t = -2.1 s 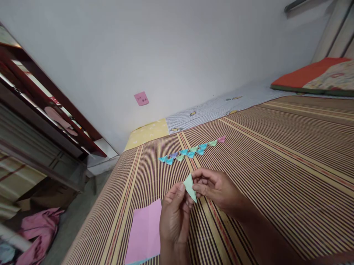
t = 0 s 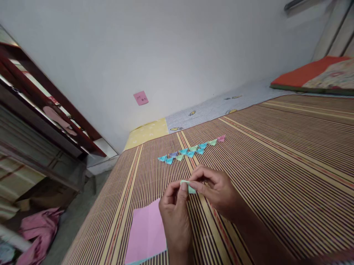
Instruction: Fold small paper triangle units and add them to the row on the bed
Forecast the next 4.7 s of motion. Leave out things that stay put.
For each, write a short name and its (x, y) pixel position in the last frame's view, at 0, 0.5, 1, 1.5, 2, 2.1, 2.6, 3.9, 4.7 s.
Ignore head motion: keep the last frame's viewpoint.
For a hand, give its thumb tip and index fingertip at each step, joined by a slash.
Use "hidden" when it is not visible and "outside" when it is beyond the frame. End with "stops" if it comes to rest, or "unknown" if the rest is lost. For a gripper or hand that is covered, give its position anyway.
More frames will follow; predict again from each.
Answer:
light green folded paper: (190, 187) (190, 187) (196, 191) (199, 190) (189, 182) (190, 182) (190, 185) stops
left hand: (185, 182)/(187, 185) (194, 185)/(193, 186) (201, 191)/(205, 200) (196, 185)/(200, 198) (188, 183)/(181, 178) (187, 184)/(183, 177) (189, 189)/(186, 181) (187, 185)/(186, 187) (188, 184)/(183, 191)
right hand: (191, 182)/(191, 186) (192, 179)/(196, 185) (192, 182)/(197, 190) (192, 176)/(195, 183) (195, 179)/(192, 178) (195, 178)/(192, 178) (196, 180)/(192, 178) (192, 181)/(194, 186) (192, 181)/(195, 184)

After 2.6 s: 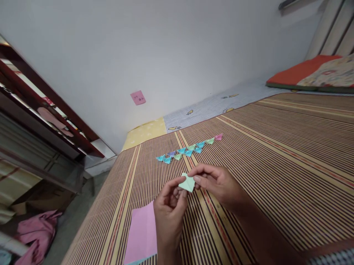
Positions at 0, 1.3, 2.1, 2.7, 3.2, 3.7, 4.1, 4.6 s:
light green folded paper: (188, 183) (187, 183) (187, 184) (187, 181) (187, 182) (188, 184) (190, 191) (183, 181)
left hand: (187, 187)/(184, 180) (185, 183)/(183, 185) (185, 183)/(181, 189) (185, 181)/(188, 184) (185, 182)/(189, 186) (184, 182)/(187, 185) (186, 183)/(187, 189) (178, 182)/(179, 186)
right hand: (194, 178)/(189, 177) (190, 179)/(192, 184) (189, 180)/(193, 183) (189, 177)/(190, 183) (188, 178)/(188, 184) (189, 179)/(190, 184) (190, 183)/(192, 189) (184, 187)/(189, 189)

